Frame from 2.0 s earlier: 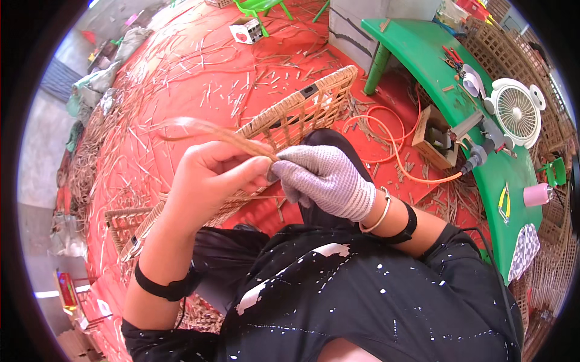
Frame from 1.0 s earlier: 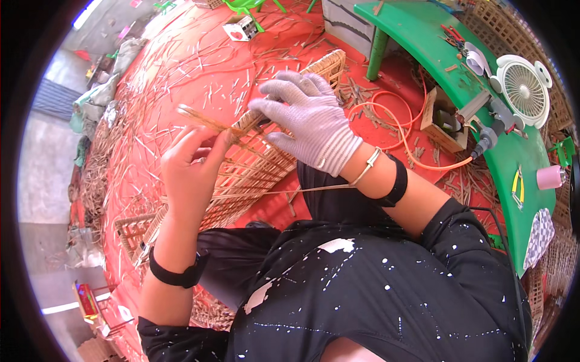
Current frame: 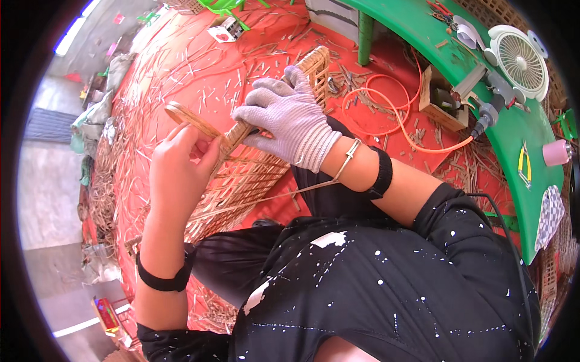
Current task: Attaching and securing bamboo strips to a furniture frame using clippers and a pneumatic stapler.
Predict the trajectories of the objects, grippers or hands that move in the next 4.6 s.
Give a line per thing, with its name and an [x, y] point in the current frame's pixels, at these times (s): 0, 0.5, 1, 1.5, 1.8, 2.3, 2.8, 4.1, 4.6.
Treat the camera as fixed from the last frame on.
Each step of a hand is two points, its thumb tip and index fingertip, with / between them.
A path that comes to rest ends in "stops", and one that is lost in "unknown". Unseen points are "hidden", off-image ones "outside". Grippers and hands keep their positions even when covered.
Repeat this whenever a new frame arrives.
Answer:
woven bamboo furniture frame: [246, 176] [256, 174] [253, 176] [249, 175] [241, 174] [221, 179] [215, 163] [218, 160] [211, 164]
short curved bamboo strip: [186, 116] [196, 134] [213, 113] [196, 121] [178, 133] [168, 143] [167, 166] [157, 206] [161, 195]
left hand: [218, 144]/[204, 148] [226, 159]/[218, 162] [222, 145]/[214, 146] [212, 142]/[209, 143] [194, 149]/[192, 144] [196, 159]/[192, 158] [193, 183]/[187, 179] [206, 217]/[196, 205] [196, 205]/[187, 198]
right hand: [250, 139]/[245, 117] [247, 140]/[244, 120] [249, 139]/[245, 120] [251, 141]/[240, 118] [252, 138]/[244, 117] [260, 138]/[249, 117] [275, 143]/[258, 123] [281, 164]/[273, 143] [276, 151]/[262, 132]

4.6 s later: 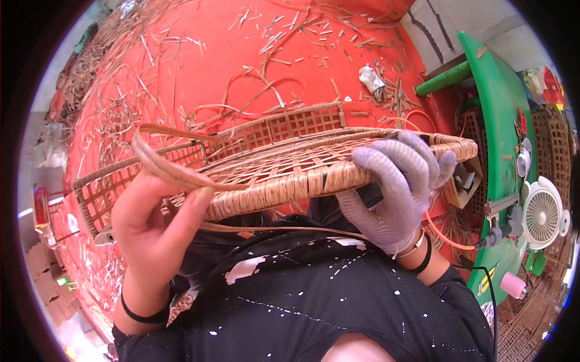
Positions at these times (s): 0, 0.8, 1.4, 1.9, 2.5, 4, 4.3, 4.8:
woven bamboo furniture frame: [267, 161] [284, 185] [297, 201] [296, 202] [304, 200] [254, 211] [255, 210] [260, 220]
short curved bamboo strip: [150, 158] [211, 174] [208, 170] [187, 179] [210, 188] [232, 220] [275, 270] [229, 259]
left hand: [204, 198]/[195, 185] [248, 201]/[241, 198] [239, 199]/[236, 193] [232, 181]/[223, 176] [261, 191]/[263, 185] [268, 311]/[241, 291] [249, 282]/[253, 267] [278, 277]/[265, 285]
right hand: [350, 181]/[358, 156] [342, 175]/[362, 149] [336, 173]/[356, 145] [333, 176]/[355, 147] [345, 179]/[366, 153] [289, 241]/[286, 232] [292, 238]/[284, 230] [296, 234]/[291, 224]

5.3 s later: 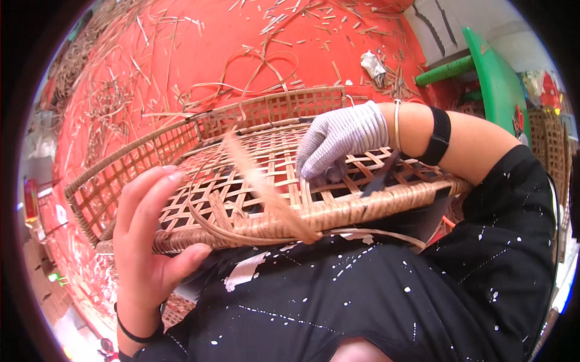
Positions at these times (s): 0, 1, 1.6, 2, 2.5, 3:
woven bamboo furniture frame: [254, 167] [233, 171] [202, 157] [198, 157] [190, 160] [190, 157]
long thin bamboo strip: [385, 233] [408, 129] [404, 128] [421, 107] [421, 119] [419, 133]
left hand: [221, 249]/[179, 184] [219, 262]/[193, 225] [208, 251]/[196, 219] [208, 251]/[197, 224] [203, 250]/[195, 223] [203, 249]/[195, 222]
right hand: [308, 174]/[310, 180] [305, 150]/[305, 140] [301, 142]/[300, 144] [283, 114]/[284, 110] [286, 138]/[285, 126] [300, 136]/[305, 132]

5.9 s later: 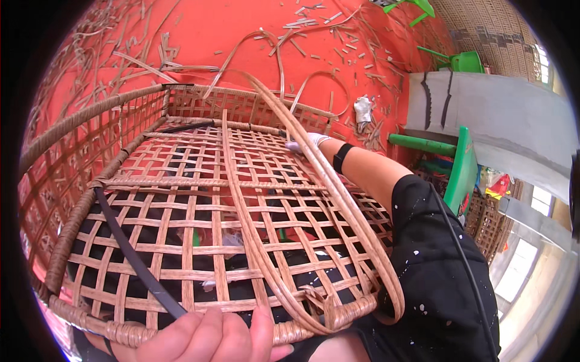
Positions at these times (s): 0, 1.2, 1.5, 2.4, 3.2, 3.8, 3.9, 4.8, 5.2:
woven bamboo furniture frame: [217, 190] [297, 219] [280, 224] [261, 204] [295, 246] [301, 278] [300, 282] [316, 252] [285, 226]
long thin bamboo strip: [349, 204] [301, 221] [281, 227] [271, 227] [323, 266] [334, 252] [335, 253] [366, 213] [372, 205]
left hand: [285, 345]/[256, 307] [286, 345]/[248, 309] [275, 341]/[246, 308] [285, 338]/[253, 306] [263, 331]/[246, 296] [268, 312]/[256, 303] [268, 311]/[255, 303] [258, 312]/[256, 297] [262, 327]/[250, 297]

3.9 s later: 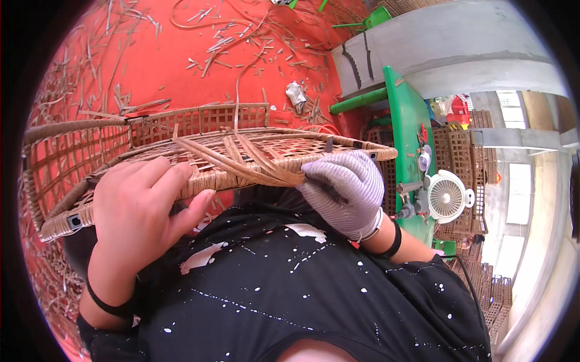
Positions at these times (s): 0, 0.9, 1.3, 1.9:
woven bamboo furniture frame: [213, 152] [226, 136] [202, 128] [266, 133]
long thin bamboo strip: [265, 163] [288, 134] [307, 141] hidden
left hand: [201, 196]/[182, 174] [196, 205]/[184, 174] [199, 216]/[181, 177] [176, 181]/[174, 146]
right hand: [304, 184]/[311, 170] [313, 116]/[313, 120] [278, 118]/[279, 118] [298, 201]/[301, 185]

